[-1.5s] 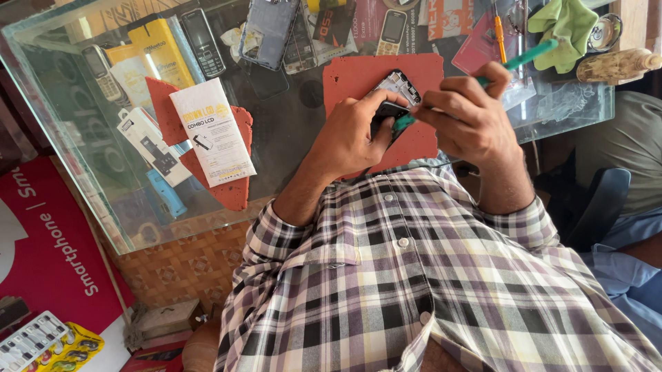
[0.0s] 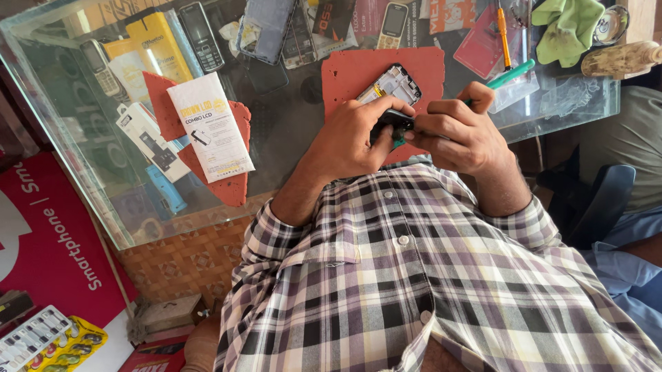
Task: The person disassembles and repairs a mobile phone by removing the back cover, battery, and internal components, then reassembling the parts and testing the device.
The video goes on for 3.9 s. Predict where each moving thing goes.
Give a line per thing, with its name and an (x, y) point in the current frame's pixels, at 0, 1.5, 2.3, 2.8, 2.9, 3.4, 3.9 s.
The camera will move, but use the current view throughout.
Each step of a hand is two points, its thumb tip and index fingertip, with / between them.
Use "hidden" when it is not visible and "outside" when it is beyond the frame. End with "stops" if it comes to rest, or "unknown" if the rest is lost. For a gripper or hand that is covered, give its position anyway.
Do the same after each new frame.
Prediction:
green toothbrush: (469, 98) (471, 101) (526, 97) (370, 53) (359, 52) (419, 34) (436, 78)
black phone inner frame: (391, 124) (391, 127) (373, 106) (259, 132) (255, 137) (301, 92) (363, 93)
left hand: (387, 127)/(408, 115) (388, 126)/(405, 116) (376, 72)/(388, 55) (237, 105)/(224, 87) (236, 114)/(220, 94) (289, 77)/(277, 46) (366, 61)/(358, 39)
right hand: (409, 136)/(416, 139) (412, 128)/(412, 131) (483, 97)/(492, 104) (366, 61)/(365, 43) (357, 63)/(356, 45) (411, 47)/(421, 28) (437, 88)/(432, 48)

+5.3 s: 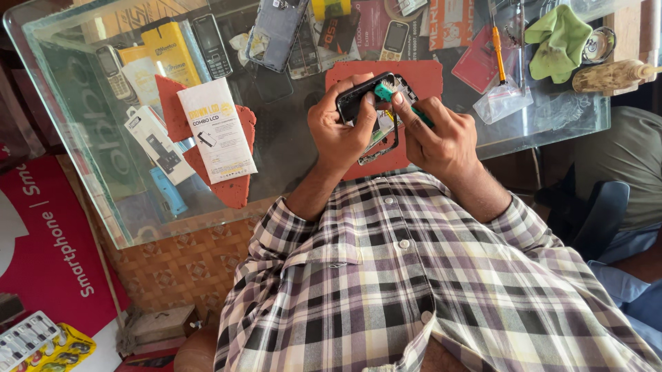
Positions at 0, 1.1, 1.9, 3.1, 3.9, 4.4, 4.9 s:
green toothbrush: (419, 114) (427, 111) (483, 25) (465, 53) (466, 54) (462, 55) (444, 89)
black phone inner frame: (369, 116) (372, 119) (324, 102) (337, 102) (338, 103) (309, 109) (304, 109)
left hand: (372, 96)/(367, 76) (374, 98)/(372, 78) (315, 75)/(299, 49) (325, 74)/(313, 54) (325, 74)/(315, 56) (301, 70)/(294, 54) (311, 85)/(288, 49)
right hand: (414, 118)/(394, 95) (422, 114)/(400, 94) (476, 78)/(483, 36) (450, 75)/(453, 50) (449, 76)/(450, 52) (448, 78)/(448, 54) (451, 98)/(444, 83)

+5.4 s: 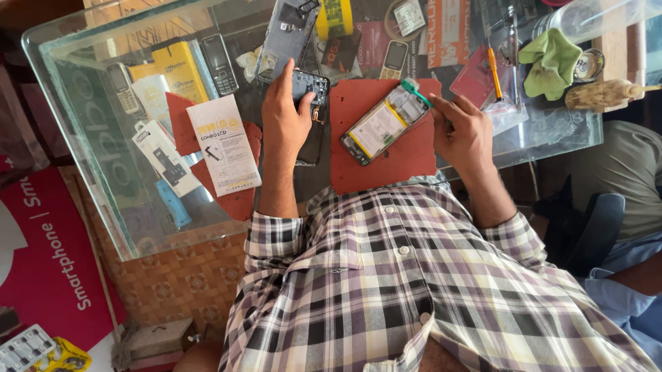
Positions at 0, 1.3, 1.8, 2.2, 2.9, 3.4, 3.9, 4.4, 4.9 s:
green toothbrush: (430, 104) (460, 57) (470, 68) stops
black phone inner frame: (308, 117) (301, 101) stops
opened phone body with battery: (386, 123) (386, 123) (386, 123) (386, 123) (386, 123) (386, 123) (386, 123) (386, 123) (377, 108)
phone motherboard with copper shield: hidden (552, 170) (552, 170) (531, 169) (464, 151) (461, 162) (459, 167) (463, 167) (474, 105)
left hand: (312, 93)/(289, 58) (297, 65)/(288, 49) (301, 66)/(284, 46) (334, 77)/(325, 62) (431, 179)/(435, 151) (425, 163)/(429, 144) (424, 161)/(424, 157) (423, 173)/(428, 165) (395, 126)/(369, 82)
right hand: (432, 111)/(428, 99) (460, 99)/(468, 55) (566, 169)/(568, 141) (538, 184)/(534, 168) (469, 158)/(471, 166) (461, 171)/(471, 171) (460, 171)/(466, 172) (467, 173)/(471, 168) (476, 111)/(487, 100)

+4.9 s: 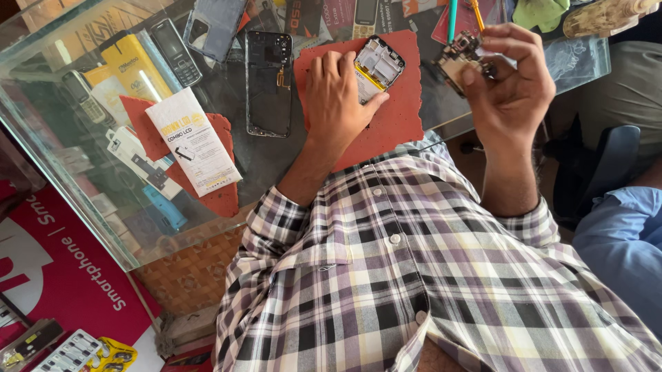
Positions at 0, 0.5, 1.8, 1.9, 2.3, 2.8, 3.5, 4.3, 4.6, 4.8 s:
opened phone body with battery: (362, 82) (369, 96) (393, 136) (390, 139) (384, 146) (380, 134) (380, 134) (400, 145) (406, 144) (409, 141)
phone motherboard with copper shield: (463, 64) (423, 65) (399, 101) (394, 103) (401, 109) (385, 95) (383, 96) (407, 116) (414, 117) (417, 111)
left hand: (385, 98)/(349, 54) (395, 100)/(362, 68) (380, 117)/(389, 101) (375, 114)/(385, 100) (365, 117)/(376, 110) (361, 108)/(368, 108) (372, 106)/(372, 103) (383, 128)/(396, 113) (392, 129)/(402, 105) (393, 125)/(402, 102)
right hand: (469, 68)/(481, 53) (438, 73)/(438, 60) (425, 98)/(423, 85) (418, 102)/(417, 85) (412, 115)/(419, 80) (412, 111)/(417, 110) (430, 113)/(437, 91) (437, 113)/(445, 113) (439, 110)/(449, 112) (432, 120)/(436, 113)

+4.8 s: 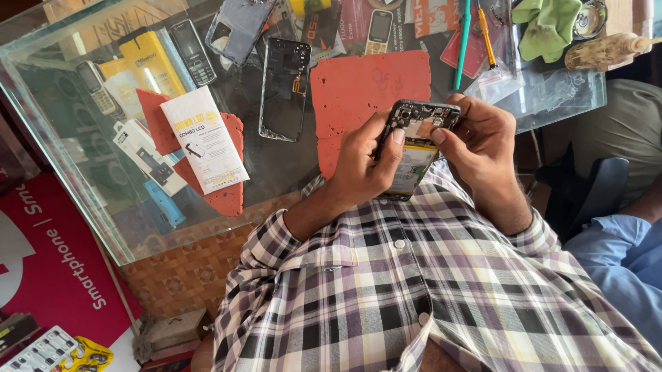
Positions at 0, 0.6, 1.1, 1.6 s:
opened phone body with battery: (414, 150) (410, 150) (396, 144) (397, 137)
phone motherboard with copper shield: (424, 121) (419, 123) (402, 110) (398, 101)
left hand: (399, 134)/(408, 112) (400, 135)/(406, 118) (391, 128)/(392, 107) (420, 156)/(389, 83)
right hand: (436, 131)/(441, 125) (452, 127)/(447, 124) (452, 139)/(433, 109) (428, 138)/(430, 127)

